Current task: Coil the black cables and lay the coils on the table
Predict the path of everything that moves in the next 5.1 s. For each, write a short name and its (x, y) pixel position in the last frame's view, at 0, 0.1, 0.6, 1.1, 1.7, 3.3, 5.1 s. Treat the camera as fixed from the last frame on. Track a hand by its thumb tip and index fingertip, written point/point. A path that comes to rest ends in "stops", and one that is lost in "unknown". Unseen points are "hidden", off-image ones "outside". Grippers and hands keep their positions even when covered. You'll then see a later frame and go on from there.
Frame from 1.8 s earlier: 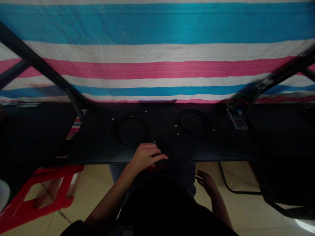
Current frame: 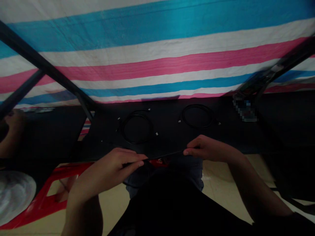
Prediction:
black cable: (165, 155) (165, 157) (155, 167) (160, 166) (157, 156) (165, 168) (156, 152)
left hand: (144, 163)/(153, 163) (144, 165)/(152, 168) (126, 177)/(137, 171) (151, 166)/(158, 169) (130, 161)/(133, 167) (157, 172)/(156, 178) (104, 149)/(91, 161)
right hand: (182, 154)/(199, 157) (180, 154)/(193, 159) (175, 159)/(188, 163) (168, 166)/(178, 170) (180, 151)/(191, 156) (173, 170)/(176, 171) (207, 150)/(223, 155)

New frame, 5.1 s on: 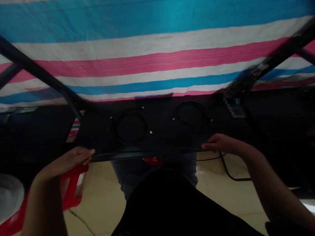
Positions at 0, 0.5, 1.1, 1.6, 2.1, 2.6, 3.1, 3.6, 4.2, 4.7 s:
black cable: (150, 151) (151, 130) (153, 103) (158, 102) (157, 106) (154, 136) (159, 146) (156, 149) (158, 152) (161, 146)

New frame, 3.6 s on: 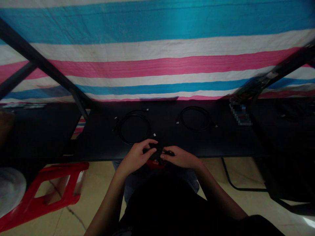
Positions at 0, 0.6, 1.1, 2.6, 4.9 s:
black cable: (160, 152) (163, 156) (165, 149) (153, 127) (134, 189)
left hand: (157, 149)/(160, 144) (160, 156)/(163, 149) (152, 156)/(159, 155) (136, 134)/(134, 149) unknown
right hand: (160, 157)/(163, 161) (164, 165)/(160, 159) (171, 147)/(177, 155) (171, 142)/(162, 148) (169, 141)/(163, 144)

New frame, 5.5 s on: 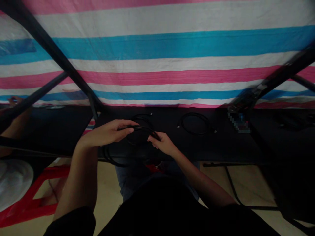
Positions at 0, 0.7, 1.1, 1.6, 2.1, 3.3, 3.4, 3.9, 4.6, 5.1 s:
black cable: (130, 144) (155, 133) (177, 128) (198, 123) stops
black cable: (138, 131) (138, 131) (138, 131) (138, 131) (138, 131) (138, 131) (138, 131) (143, 131) (161, 132) (165, 138)
left hand: (135, 132)/(140, 128) (139, 122)/(141, 130) (164, 121)/(161, 125) (187, 123)/(185, 117) (183, 133)/(183, 127) (144, 145)/(141, 144) (144, 144)/(141, 143) (153, 139)/(151, 140) (157, 144)/(156, 145) (154, 141)/(154, 139)
right hand: (148, 138)/(149, 141) (177, 124)/(174, 132) (195, 126)/(190, 131) (209, 123)/(212, 121) (206, 132)/(208, 128) (195, 150)/(194, 145) (194, 150)/(194, 145) (187, 147)/(186, 145) (172, 127)/(169, 132) (183, 135)/(182, 136)

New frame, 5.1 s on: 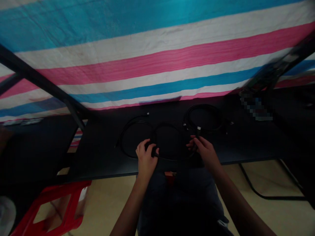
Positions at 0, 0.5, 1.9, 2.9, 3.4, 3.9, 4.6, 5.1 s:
black cable: (170, 142) (169, 141) (169, 132) (177, 145) (177, 147) (178, 146) (179, 149) (179, 153)
left hand: (157, 150)/(157, 147) (143, 149)/(142, 144) (166, 140)/(168, 139) (159, 175)/(155, 182) (137, 183)/(137, 190) unknown
right hand: (194, 138)/(191, 138) (188, 142)/(191, 136) (178, 148)/(176, 146) (197, 156)/(202, 159) (191, 147)/(195, 147) (195, 140)/(204, 142) (193, 141)/(201, 141) (192, 150)/(199, 150)

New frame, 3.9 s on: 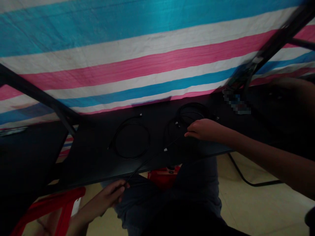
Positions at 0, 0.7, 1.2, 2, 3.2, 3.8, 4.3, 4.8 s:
black cable: (171, 143) (172, 146) (172, 150) (168, 149) (166, 144) (171, 149) (167, 152) (164, 159)
right hand: (185, 135)/(193, 136) (184, 136)/(191, 136) (183, 145)/(189, 144) (182, 137)/(191, 135) (179, 133)/(190, 130) (178, 143)/(186, 142) unknown

